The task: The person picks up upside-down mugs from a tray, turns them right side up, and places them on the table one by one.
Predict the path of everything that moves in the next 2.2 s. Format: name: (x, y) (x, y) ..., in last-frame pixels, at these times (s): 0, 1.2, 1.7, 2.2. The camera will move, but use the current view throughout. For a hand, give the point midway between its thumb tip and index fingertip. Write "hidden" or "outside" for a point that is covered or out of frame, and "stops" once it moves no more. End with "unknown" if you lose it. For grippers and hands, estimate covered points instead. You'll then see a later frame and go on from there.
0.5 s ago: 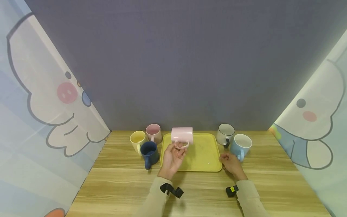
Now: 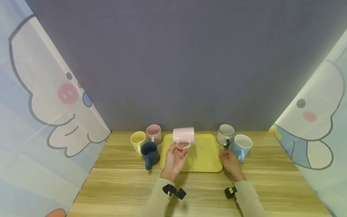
large light pink mug: (184, 136) (195, 140) (198, 139) hidden
left hand: (178, 148) (191, 155) (192, 158) unknown
right hand: (221, 158) (204, 153) (208, 155) unknown

